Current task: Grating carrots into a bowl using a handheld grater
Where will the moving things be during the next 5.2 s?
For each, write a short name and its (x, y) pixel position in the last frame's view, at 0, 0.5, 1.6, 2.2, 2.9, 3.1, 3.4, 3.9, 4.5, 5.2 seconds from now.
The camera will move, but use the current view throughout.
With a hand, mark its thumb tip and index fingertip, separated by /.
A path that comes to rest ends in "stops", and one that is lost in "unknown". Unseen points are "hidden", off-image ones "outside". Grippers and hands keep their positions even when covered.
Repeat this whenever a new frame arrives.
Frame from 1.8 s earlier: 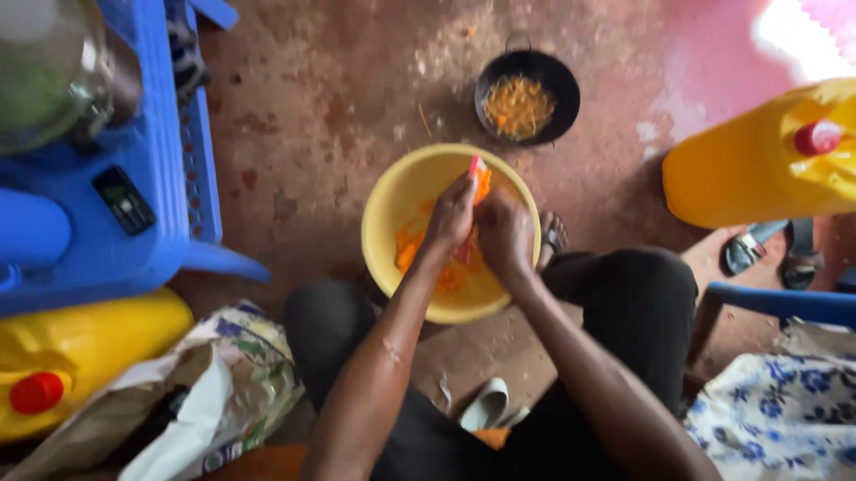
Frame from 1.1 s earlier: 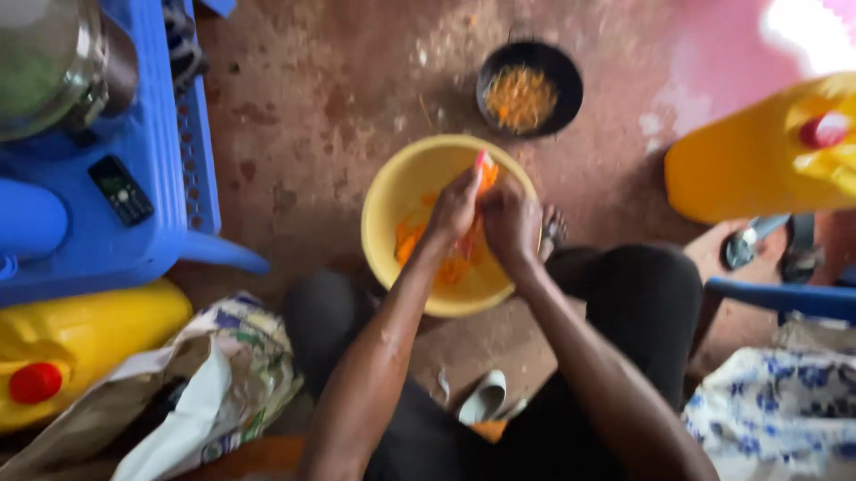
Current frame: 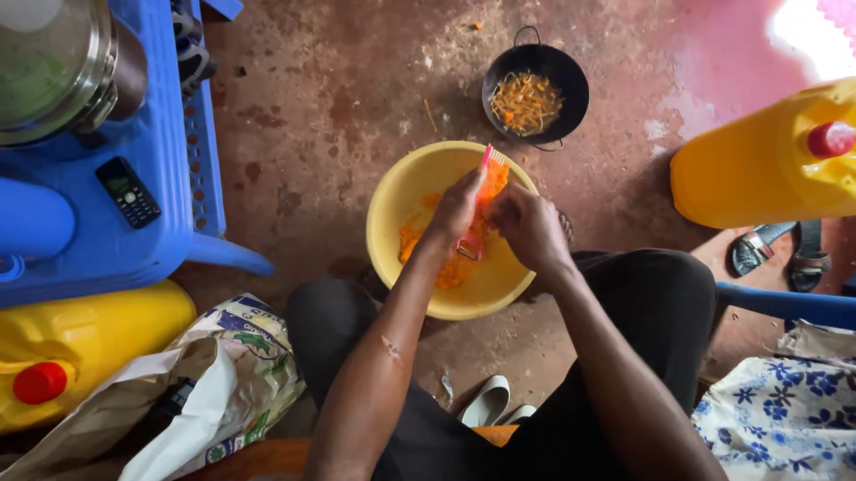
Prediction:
pink handheld grater: (480, 203) (482, 204) (455, 194) (454, 156) (437, 223) (448, 238) (473, 256) (479, 237) (480, 226) (481, 228)
small carrot stub: (490, 210) (494, 196) (567, 143) hidden hidden hidden hidden hidden hidden hidden
peeled carrot: hidden hidden hidden hidden (461, 244) (498, 226) (499, 242) (496, 224) (490, 243) (489, 231)
left hand: (484, 168)/(491, 162) (488, 170)/(495, 163) (474, 183)/(458, 184) (470, 161)/(453, 160) (440, 197)/(442, 214) (453, 213)/(452, 221) (475, 223)/(468, 208) (481, 208)/(480, 196) stops
right hand: (496, 209)/(491, 212) (497, 199)/(496, 192) (560, 157)/(569, 141) (437, 258)/(441, 257) (459, 263)/(467, 252) (499, 246)/(494, 216) (490, 255)/(486, 226) (494, 234)/(498, 218) (489, 252)/(490, 237) (486, 249)/(501, 218)

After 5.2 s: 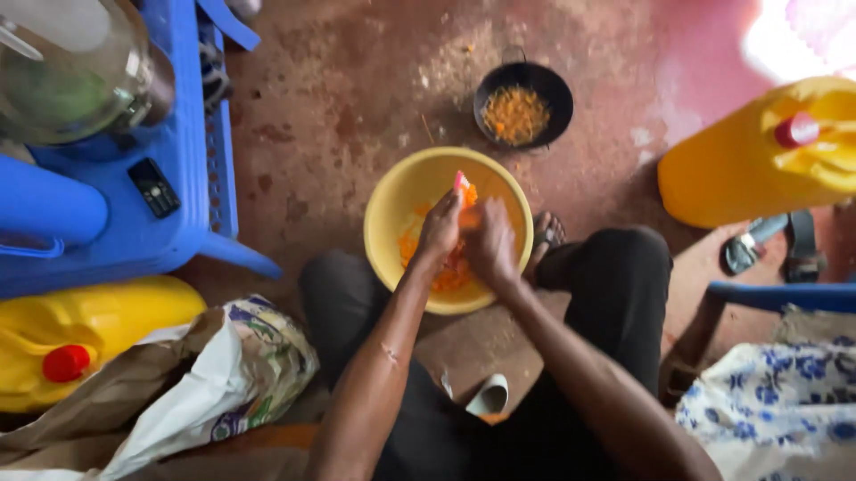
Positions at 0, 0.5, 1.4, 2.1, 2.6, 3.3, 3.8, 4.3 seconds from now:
pink handheld grater: (463, 216) (462, 216) (464, 219) (460, 218) (445, 208) (450, 205) (455, 202) (461, 207)
peeled carrot: (471, 220) (468, 232) (477, 211) (479, 198) (470, 207) (467, 211) (473, 208) (474, 205)
left hand: (460, 190)/(463, 184) (460, 191)/(462, 187) (462, 198)/(466, 192) (465, 189)/(476, 182) (435, 176)/(443, 169) (448, 176)/(448, 166) (453, 180)/(449, 169) (460, 183)/(456, 170)
right hand: (468, 237)/(481, 208) (463, 240)/(466, 227) (470, 224)/(482, 209) (469, 204)/(477, 194) (471, 211)/(466, 191) (462, 216)/(462, 199) (471, 213)/(471, 203) (474, 201)/(475, 189)

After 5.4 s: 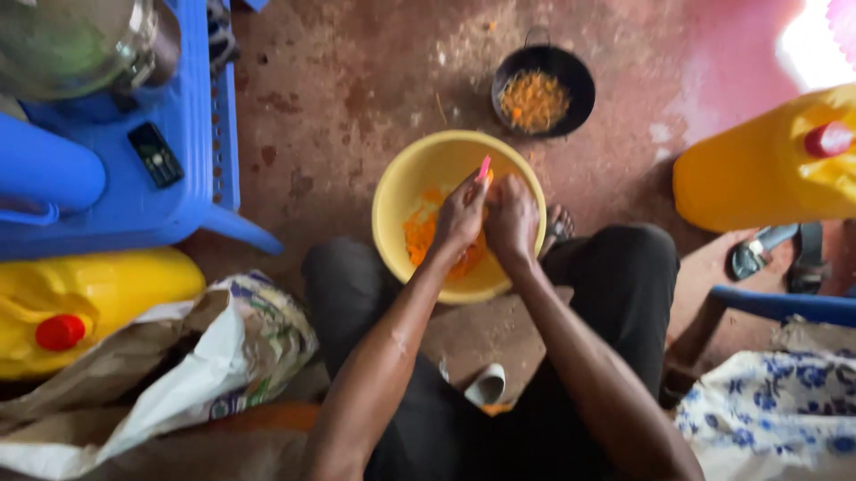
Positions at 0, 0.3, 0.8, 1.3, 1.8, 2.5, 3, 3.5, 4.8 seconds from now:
left hand: (486, 175)/(484, 167) (482, 176)/(481, 165) (480, 176)/(479, 164) (485, 180)/(490, 172) (465, 164)/(468, 155) (474, 175)/(475, 159) (478, 169)/(479, 157) (473, 172)/(475, 158) (482, 178)/(483, 170)
right hand: (493, 195)/(497, 194) (493, 215)/(491, 204) (487, 203)/(491, 206) (494, 188)/(499, 184) (484, 194)/(492, 177) (487, 197)/(490, 190) (487, 190)/(488, 187) (486, 191)/(486, 185) (484, 198)/(488, 203)

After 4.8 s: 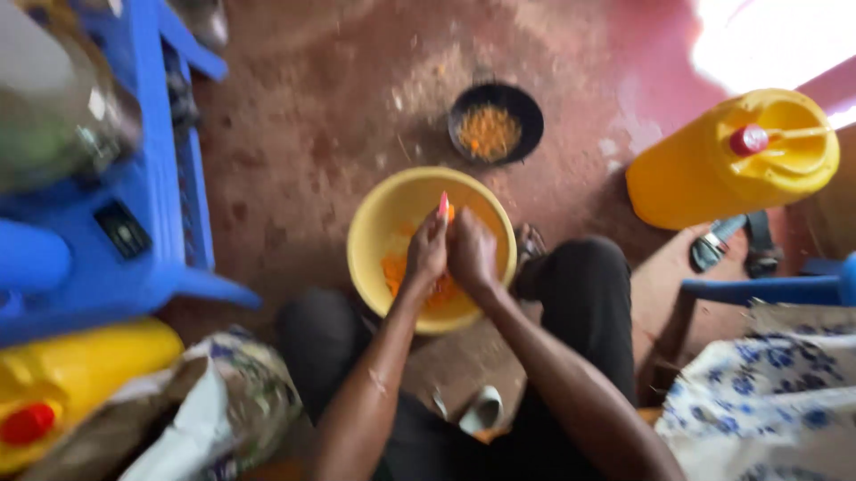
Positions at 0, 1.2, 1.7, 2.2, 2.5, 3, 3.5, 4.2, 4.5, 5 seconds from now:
peeled carrot: hidden hidden (471, 211) (452, 215) (450, 224) (451, 211) (453, 211) hidden hidden hidden
left hand: (446, 210)/(447, 202) (451, 216)/(456, 205) (436, 200)/(444, 191) (425, 195)/(429, 186) (428, 195)/(430, 187) (441, 200)/(439, 187) (445, 200)/(447, 191) (441, 207)/(444, 199) (445, 203)/(450, 193) (451, 207)/(455, 200)
right hand: (451, 229)/(455, 233) (458, 233)/(468, 230) (472, 216)/(473, 198) (455, 225)/(457, 201) (449, 232)/(452, 216) (453, 220)/(456, 215) (450, 215)/(454, 215) (458, 228)/(461, 226) (460, 213)/(464, 217) (464, 229)/(467, 230)

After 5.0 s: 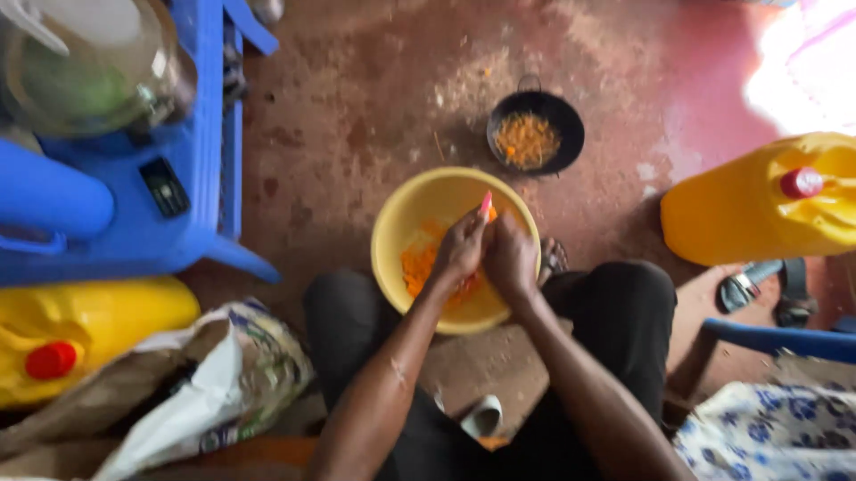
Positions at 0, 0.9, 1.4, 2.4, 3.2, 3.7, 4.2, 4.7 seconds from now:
peeled carrot: hidden hidden (493, 226) (477, 233) hidden hidden hidden hidden
left hand: (484, 211)/(489, 204) (487, 209)/(495, 202) (472, 208)/(478, 200) (463, 197)/(467, 189) (471, 203)/(474, 195) (473, 207)/(477, 199) (476, 198)/(483, 190) (475, 203)/(481, 197)
right hand: (492, 235)/(496, 236) (503, 251)/(498, 254) (487, 240)/(496, 209) (479, 246)/(482, 230) (477, 248)/(478, 254) (479, 253)/(481, 253) (481, 243)/(485, 220) (472, 246)/(475, 253)

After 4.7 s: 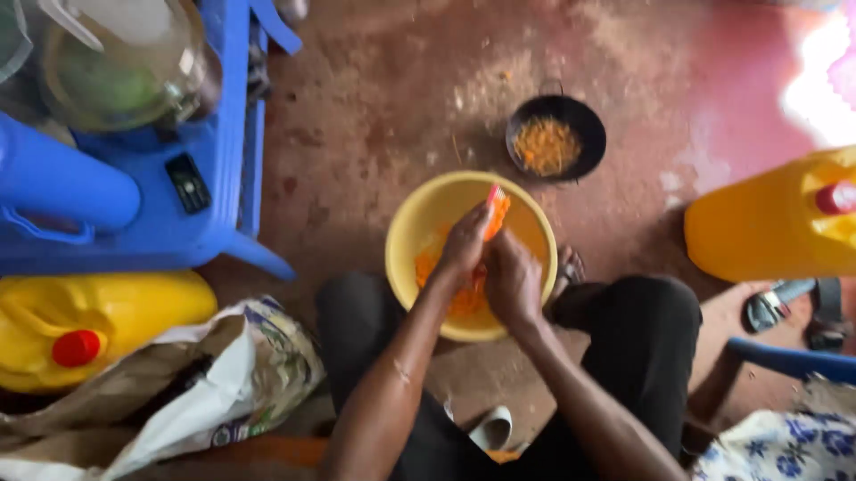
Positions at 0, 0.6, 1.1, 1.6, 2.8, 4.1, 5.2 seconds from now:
right hand: (487, 251)/(491, 258) (499, 229)/(510, 231) (505, 236)/(513, 237) (495, 236)/(504, 239) (499, 238)/(504, 240) (499, 258)/(502, 258) (507, 240)/(511, 250)

